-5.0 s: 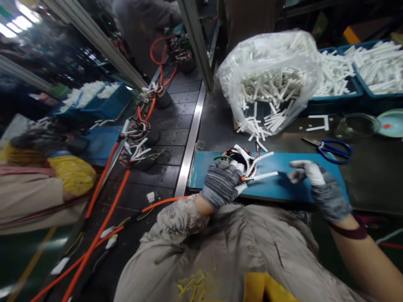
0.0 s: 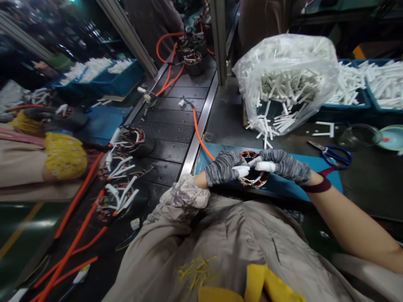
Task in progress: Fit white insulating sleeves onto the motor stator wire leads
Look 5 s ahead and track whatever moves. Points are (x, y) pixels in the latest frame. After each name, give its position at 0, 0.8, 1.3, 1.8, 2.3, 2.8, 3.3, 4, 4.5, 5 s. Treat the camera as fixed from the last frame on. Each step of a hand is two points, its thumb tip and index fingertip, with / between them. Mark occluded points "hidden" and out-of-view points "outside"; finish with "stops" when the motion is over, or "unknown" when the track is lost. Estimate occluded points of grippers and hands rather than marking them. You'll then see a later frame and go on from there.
motor stator with orange cable: (251, 169) (252, 170) (249, 170) (246, 167) (242, 164) stops
white insulating sleeve: hidden hidden hidden hidden hidden (278, 158) (273, 155) (264, 153) (262, 153) (266, 156)
left hand: (248, 169)/(246, 172) (250, 169)/(244, 168) (231, 186)/(239, 165) unknown
right hand: (255, 169)/(247, 167) (265, 166)/(258, 163) (267, 181)/(268, 173) (259, 156)/(259, 149) (268, 143)/(268, 142) (284, 157)/(276, 154) (274, 156)/(269, 153) (262, 162)/(255, 161) (265, 157)/(258, 158) (267, 146)/(271, 147)

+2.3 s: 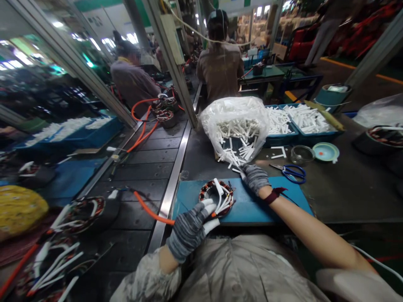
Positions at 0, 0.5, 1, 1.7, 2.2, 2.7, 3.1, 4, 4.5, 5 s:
white insulating sleeve: hidden (248, 184) (241, 184) (231, 183) (230, 184) (237, 184) stops
white insulating sleeve: hidden (237, 174) (237, 174) (237, 174) (237, 174) (238, 175) (244, 191) (231, 210) (244, 205) (232, 208)
left hand: (212, 216)/(214, 206) (219, 211)/(219, 199) (216, 212)/(222, 204) (220, 216)/(227, 204) (222, 214)/(224, 204) (220, 214)/(226, 204) (220, 216)/(226, 206) (226, 212)/(224, 198) (224, 213)/(226, 201) (223, 215)/(225, 203)
right hand: (239, 171)/(240, 169) (251, 183)/(246, 181) (241, 185)/(238, 182) (230, 194)/(227, 192) (231, 188)/(228, 189) (238, 174)/(242, 174) (244, 193)/(243, 190) (230, 205)/(232, 224) (241, 209)/(238, 202) (230, 198)/(229, 222)

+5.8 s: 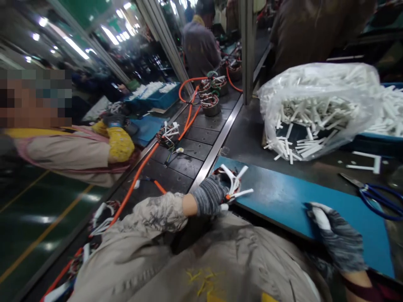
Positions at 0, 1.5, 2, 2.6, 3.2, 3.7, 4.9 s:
motor stator with orange cable and green wire: (210, 103) (206, 106) (210, 121) (211, 156) (258, 181) (254, 181) (259, 188)
right hand: (315, 210)/(311, 206) (311, 213)/(306, 205) (311, 208)/(304, 202) (310, 209)/(304, 202) (312, 210)/(307, 203) (269, 176)/(261, 170) unknown

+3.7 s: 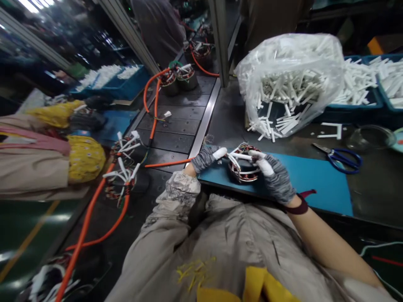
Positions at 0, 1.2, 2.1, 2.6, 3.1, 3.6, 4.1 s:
motor stator with orange cable and green wire: (244, 164) (250, 171) (249, 168) (246, 162) stops
white insulating sleeve: hidden hidden hidden (272, 143) (286, 159) (280, 167) (286, 171)
left hand: (230, 151)/(225, 160) (244, 163)/(245, 164) (236, 185)/(246, 161) (257, 184)/(252, 145) (241, 177)/(246, 169) stops

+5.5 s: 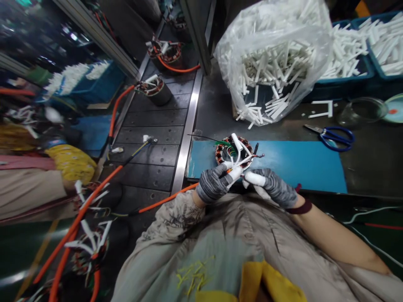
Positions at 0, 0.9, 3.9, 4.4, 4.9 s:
white insulating sleeve: hidden hidden (314, 130) (278, 159) (268, 157)
left hand: (235, 174)/(240, 168) (232, 175)/(237, 165) (230, 167)/(231, 158) (232, 173)/(237, 164) (232, 172)/(235, 164)
right hand: (244, 174)/(243, 188) (255, 163)/(254, 165) (316, 127)/(315, 126) (281, 158)/(287, 155) (270, 162)/(266, 153)

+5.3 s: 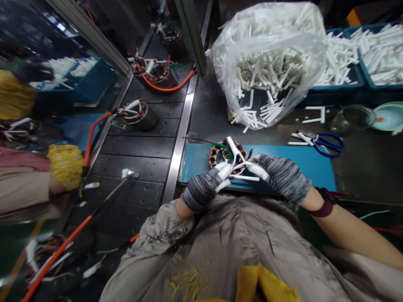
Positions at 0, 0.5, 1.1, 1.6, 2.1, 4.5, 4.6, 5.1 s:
motor stator with orange cable and green wire: (227, 158) (227, 159) (226, 158) (226, 163) (192, 161) (96, 203) stops
motor stator with orange cable and green wire: (139, 115) (139, 115) (139, 115) (139, 115) (139, 115) (215, 190) (218, 189) (224, 185)
white insulating sleeve: (248, 178) (248, 178) (246, 178) (244, 180) (208, 157) hidden hidden hidden
white insulating sleeve: (243, 164) (246, 163) (244, 163) (250, 164) (205, 143) hidden hidden hidden
left hand: (226, 179)/(230, 168) (227, 181)/(233, 166) (226, 180)/(231, 167) (228, 179)/(224, 166) (199, 172)/(187, 168) (246, 169)/(244, 156) (245, 165)/(240, 156) (237, 166)/(232, 157)
right hand: (247, 165)/(247, 167) (250, 161)/(248, 173) (240, 165)/(238, 166) (270, 170)/(264, 168) (268, 171)/(262, 167) (255, 167)/(245, 158) (255, 166)/(244, 156) (243, 164)/(230, 157)

